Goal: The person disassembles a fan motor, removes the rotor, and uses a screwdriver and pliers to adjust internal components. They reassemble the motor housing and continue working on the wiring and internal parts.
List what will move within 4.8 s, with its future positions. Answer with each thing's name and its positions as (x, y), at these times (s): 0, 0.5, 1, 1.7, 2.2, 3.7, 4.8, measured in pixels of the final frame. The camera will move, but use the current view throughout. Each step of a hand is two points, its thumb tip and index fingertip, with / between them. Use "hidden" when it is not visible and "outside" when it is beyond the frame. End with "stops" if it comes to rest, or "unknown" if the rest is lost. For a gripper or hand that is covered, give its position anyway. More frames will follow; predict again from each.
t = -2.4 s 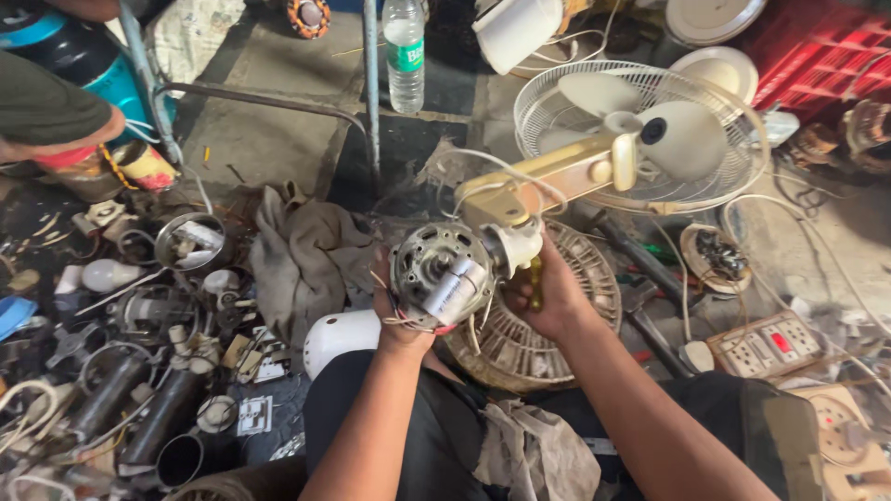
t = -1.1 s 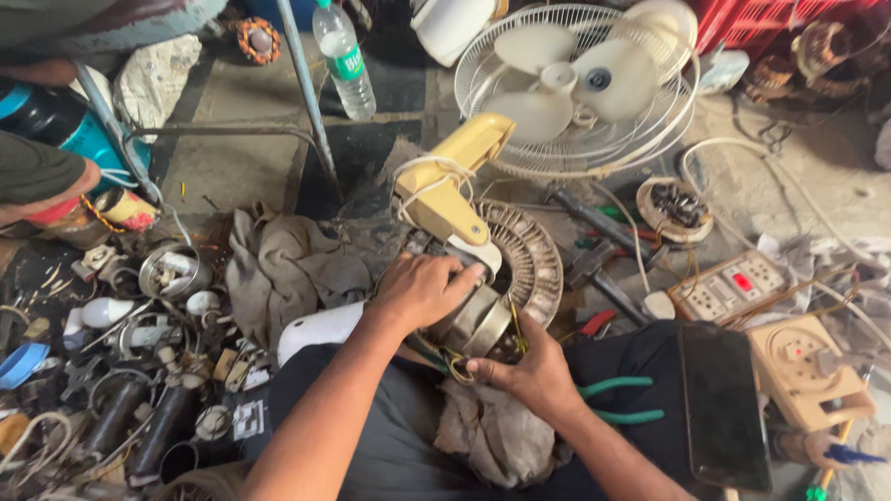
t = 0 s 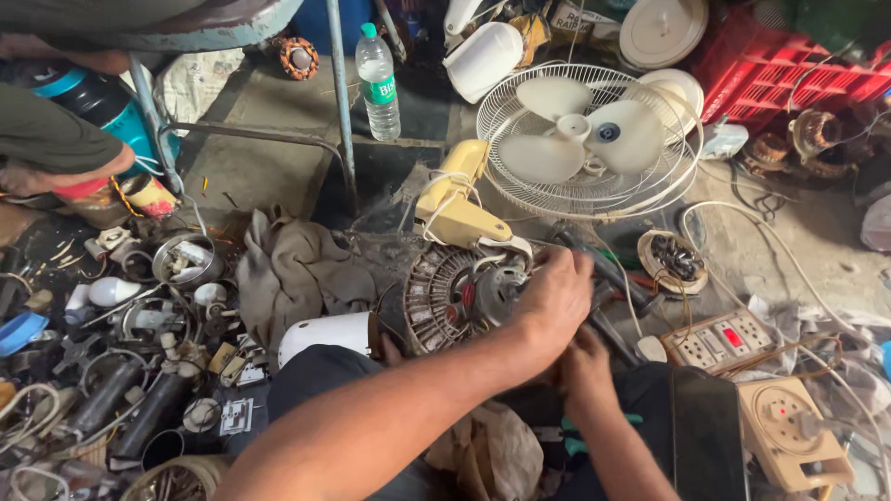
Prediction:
metal fan motor with yellow mounting arm: (498, 283) (495, 282) (479, 262) (473, 303) (469, 304) (503, 266) (488, 272)
yellow-handled screwdriver: hidden (558, 264) (548, 217) (572, 363) hidden (572, 295) (552, 327)
left hand: (553, 292)/(563, 278) (460, 272)/(470, 275) (431, 247)/(460, 256) (465, 305)/(464, 284) (469, 300)/(471, 290) (476, 263)/(484, 235) (462, 266)/(469, 244)
right hand: (557, 340)/(554, 333) (536, 258)/(529, 270) (525, 213)/(518, 231) (563, 329)/(556, 333) (474, 350)/(532, 301) (548, 280)/(554, 276) (532, 324)/(542, 300)

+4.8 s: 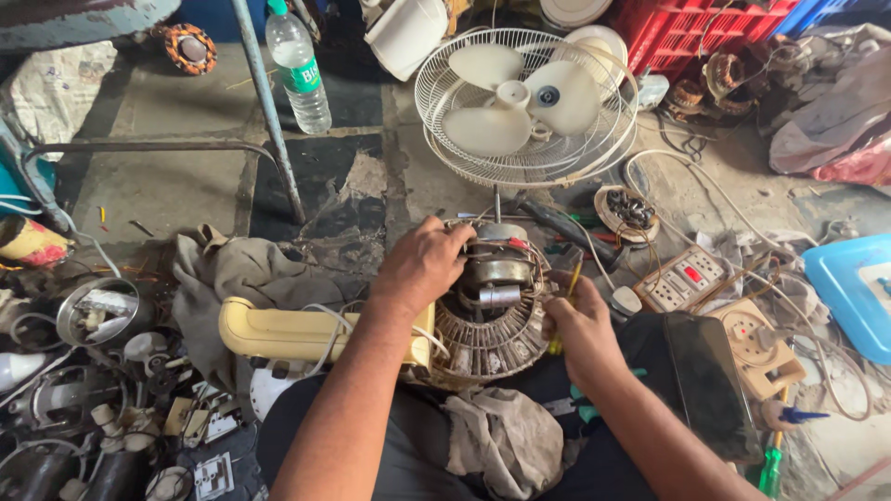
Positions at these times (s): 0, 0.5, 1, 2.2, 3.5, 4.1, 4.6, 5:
yellow-handled screwdriver: (565, 306) (513, 267) (441, 257) (498, 338) (482, 322) (475, 312) (477, 301) (477, 313)
left hand: (462, 260)/(466, 236) (446, 257)/(452, 242) (437, 271)/(457, 252) (464, 248)/(463, 236) (470, 248)/(480, 232) stops
right hand: (545, 308)/(547, 280) (494, 283)/(510, 251) (440, 270)/(452, 263) (498, 345)/(484, 342) (489, 321)/(464, 314) (475, 320)/(460, 320) (487, 296)/(466, 312) (481, 304)/(465, 320)

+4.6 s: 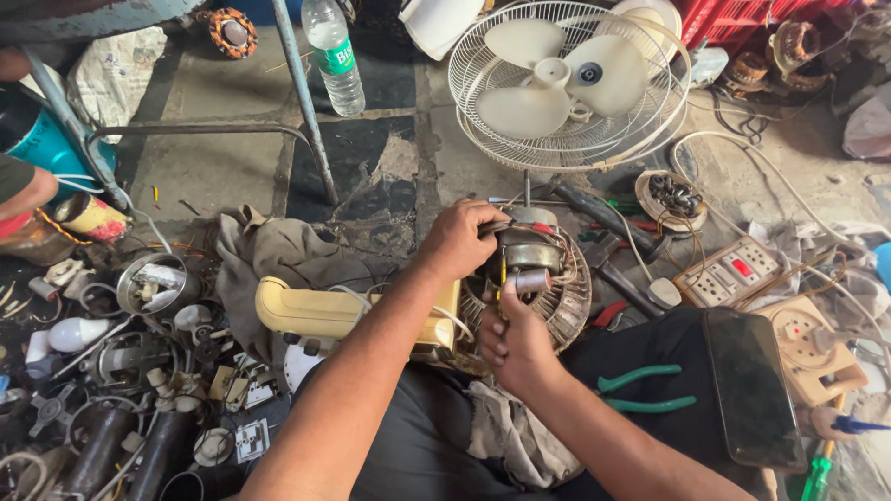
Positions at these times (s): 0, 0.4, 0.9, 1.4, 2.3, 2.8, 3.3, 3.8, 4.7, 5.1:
yellow-handled screwdriver: (501, 289) (501, 301) (495, 309) (500, 302) (501, 304) (496, 302) stops
left hand: (493, 235)/(504, 220) (494, 238)/(505, 223) (492, 237)/(505, 221) (504, 222)/(497, 216) (504, 216)/(491, 222) stops

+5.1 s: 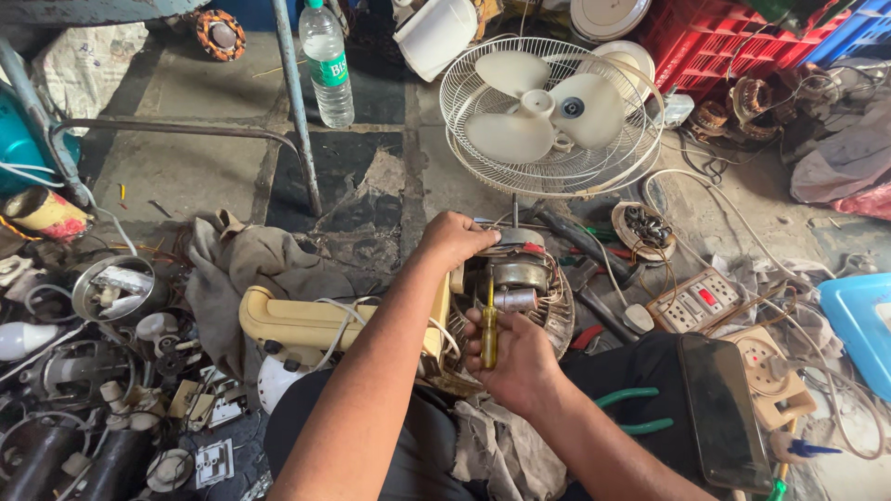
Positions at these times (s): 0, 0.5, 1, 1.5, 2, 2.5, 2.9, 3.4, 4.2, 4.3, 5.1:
yellow-handled screwdriver: (490, 323) (482, 322) (490, 327) (488, 327) (486, 325) (484, 324) (488, 325) (487, 324) (512, 305) (497, 294) (589, 350)
left hand: (497, 238)/(483, 242) (499, 238)/(485, 242) (499, 238)/(485, 241) (497, 239)/(485, 239) (497, 238)/(485, 240) (500, 237)/(484, 243) (499, 237)/(484, 243) (498, 236)/(483, 243) (506, 223)/(494, 231) (506, 224)/(494, 233) (499, 281)/(507, 278)
right hand: (499, 312)/(473, 317) (492, 303)/(479, 317) (503, 309)/(486, 318) (501, 310)/(488, 316) (495, 311)/(483, 320) (495, 313)/(477, 317) (498, 311)/(484, 316) (496, 312)/(477, 316) (514, 317)/(524, 303) (504, 302)/(516, 288) (572, 348)/(569, 329)

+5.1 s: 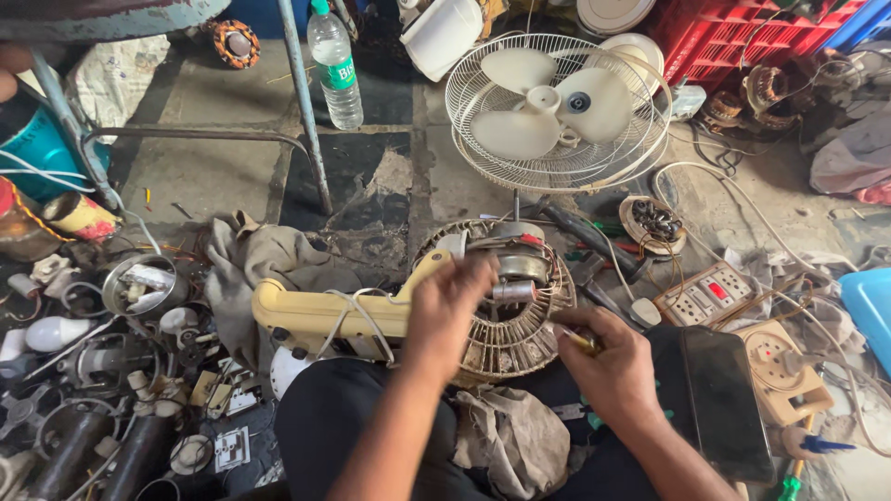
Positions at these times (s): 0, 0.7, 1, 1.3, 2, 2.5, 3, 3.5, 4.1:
metal fan motor with yellow mounting arm: (510, 262) (510, 262) (510, 262) (510, 262) (510, 262) (510, 262) (510, 262) (506, 259) (482, 272)
yellow-handled screwdriver: (578, 338) (591, 368) (585, 343) (566, 349) hidden hidden (545, 472) stops
left hand: (483, 270)/(492, 268) (538, 351)/(540, 344) (540, 363)/(541, 357) (540, 377)/(539, 374) outside outside (531, 369)/(495, 333) (547, 277)/(466, 247) (444, 294)/(457, 263)
right hand: (557, 336)/(555, 317) (568, 352)/(562, 337) (567, 354)/(560, 333) (553, 364)/(542, 351) (527, 500)/(523, 481) outside/(519, 474) (532, 213)/(526, 232) (488, 231)/(490, 232) (465, 261)/(467, 243)

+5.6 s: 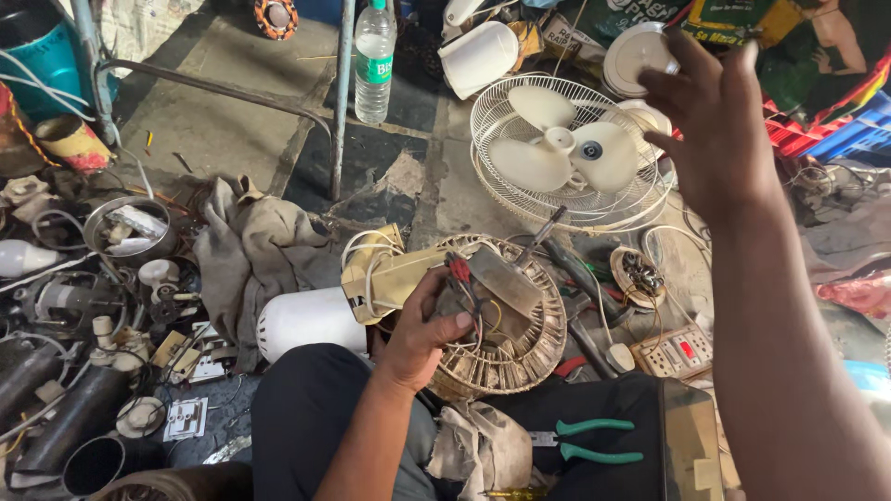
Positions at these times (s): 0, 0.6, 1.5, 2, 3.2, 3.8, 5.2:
metal fan motor with yellow mounting arm: (487, 285) (481, 285) (468, 276) (468, 279) (493, 274) (521, 273) (432, 205)
green-handled pliers: (582, 440) (582, 440) (699, 149) (566, 188) (528, 431) stops
left hand: (463, 319)/(465, 275) (463, 309)/(458, 260) (436, 298)/(449, 253) (425, 293)/(445, 250) (451, 278)/(471, 254) (483, 266)/(509, 229) (439, 202)/(419, 181)
right hand: (735, 69)/(660, 48) (560, 331)/(558, 315) (648, 206)/(657, 203) (563, 179)/(559, 157) (541, 271)/(514, 255) (577, 268)/(538, 259) (502, 181)/(466, 178)

